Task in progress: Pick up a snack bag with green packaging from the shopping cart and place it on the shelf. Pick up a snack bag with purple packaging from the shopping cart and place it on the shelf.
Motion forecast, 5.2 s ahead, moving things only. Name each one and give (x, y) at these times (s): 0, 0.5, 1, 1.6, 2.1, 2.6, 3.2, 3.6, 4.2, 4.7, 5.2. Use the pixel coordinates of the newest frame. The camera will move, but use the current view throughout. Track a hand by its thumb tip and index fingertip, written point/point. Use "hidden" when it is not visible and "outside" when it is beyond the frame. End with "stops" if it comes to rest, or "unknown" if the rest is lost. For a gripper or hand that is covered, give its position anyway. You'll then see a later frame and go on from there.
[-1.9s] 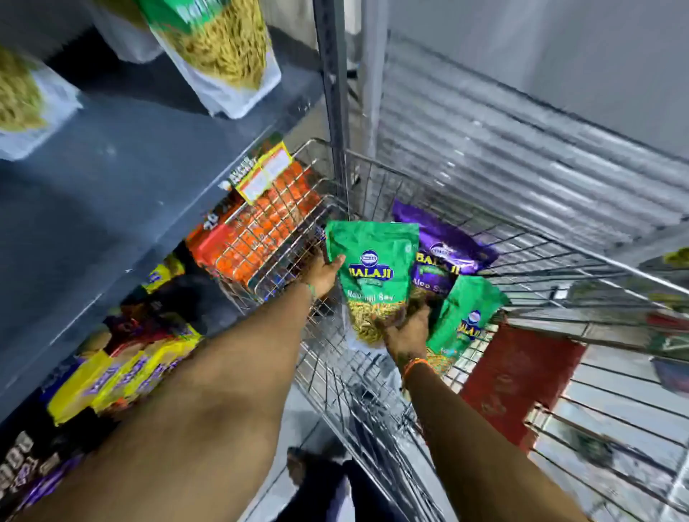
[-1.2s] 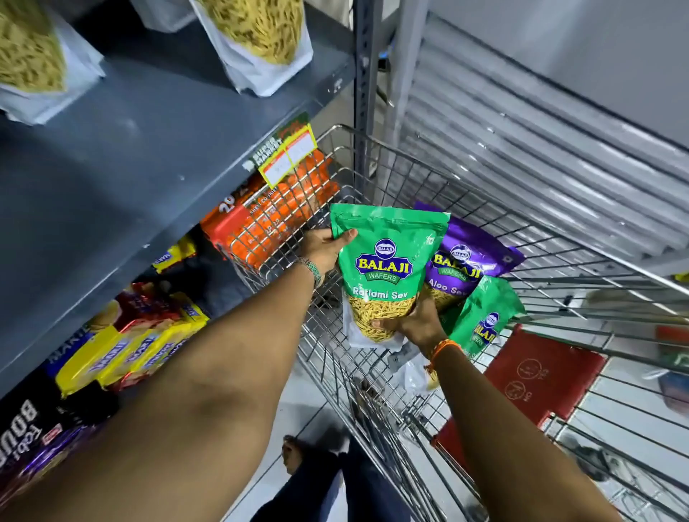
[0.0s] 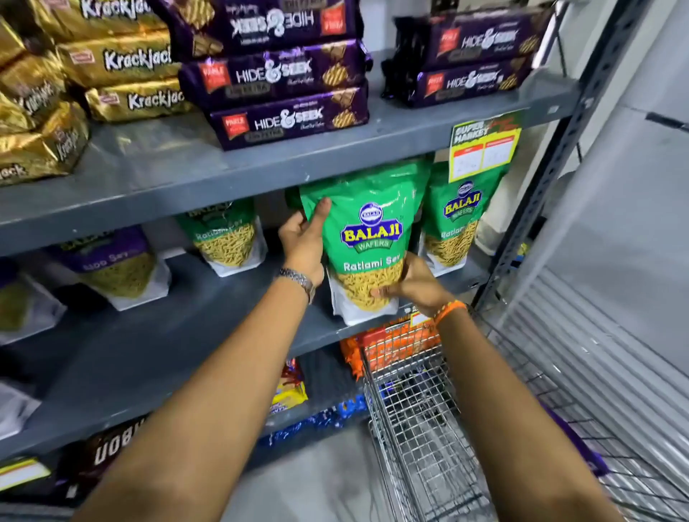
green Balaji Ratlami Sev bag: (366, 242) (344, 233) (345, 230) (334, 231) stops
purple Balaji Aloo Sev bag: (576, 443) (576, 443) (576, 443) (576, 443) (547, 444) (525, 442) (497, 402) (478, 379) (362, 315) (123, 316) (74, 328)
left hand: (328, 203)/(325, 209) (310, 206)/(307, 206) (319, 224)/(296, 214) (491, 368)/(475, 353) (514, 424)/(510, 420) (501, 423)/(493, 425) (478, 369)/(479, 369) (452, 331)/(453, 332) (310, 286)/(319, 280) (49, 292)/(61, 291) outside
right hand: (378, 298)/(377, 265) (358, 282)/(359, 250) (391, 303)/(419, 262) (477, 477)/(506, 457) (465, 458)/(506, 474) (469, 470)/(512, 483) (475, 449)/(494, 430) (467, 442)/(473, 414) (372, 379)/(372, 348) (158, 364)/(163, 333) (93, 373)/(121, 334)

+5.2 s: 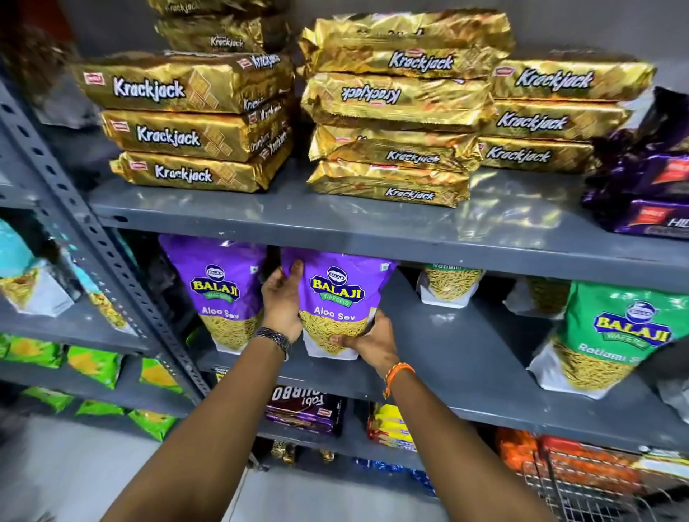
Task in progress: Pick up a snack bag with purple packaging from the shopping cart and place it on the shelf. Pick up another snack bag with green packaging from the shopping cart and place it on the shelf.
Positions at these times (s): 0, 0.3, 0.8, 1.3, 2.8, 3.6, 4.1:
green Balaji Ratlami Sev bag: outside outside outside outside outside outside (516, 336)
left hand: (299, 263)/(301, 265) (299, 263)/(300, 267) (325, 323)/(305, 310) (590, 452)/(581, 429) outside outside (500, 288)/(481, 285)
right hand: (333, 344)/(353, 318) (334, 342)/(354, 314) (390, 353)/(420, 315) outside outside outside (493, 387)/(514, 346)

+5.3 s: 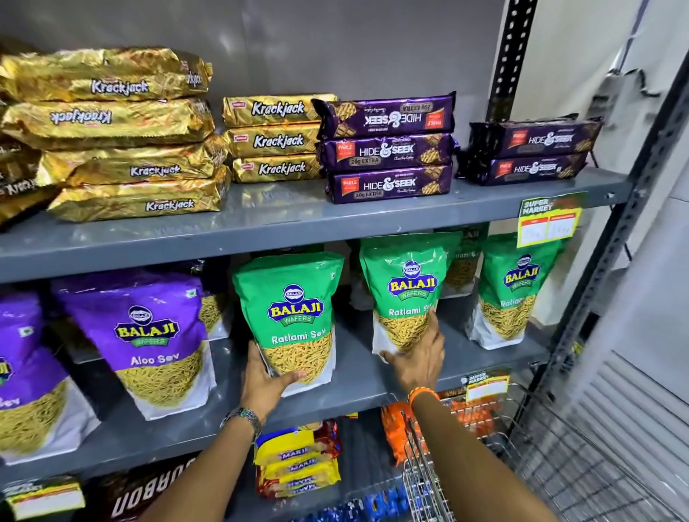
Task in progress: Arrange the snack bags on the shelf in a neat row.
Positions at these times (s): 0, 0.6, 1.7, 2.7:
purple Balaji Aloo Sev bag: (145, 342) (145, 342) (145, 342) (171, 344)
left hand: (308, 374)/(273, 339) (304, 376)/(277, 341) (220, 375)/(183, 364) (152, 380)/(146, 369)
right hand: (377, 356)/(431, 314) (379, 363)/(432, 319) (340, 363)/(368, 338) (201, 373)/(217, 347)

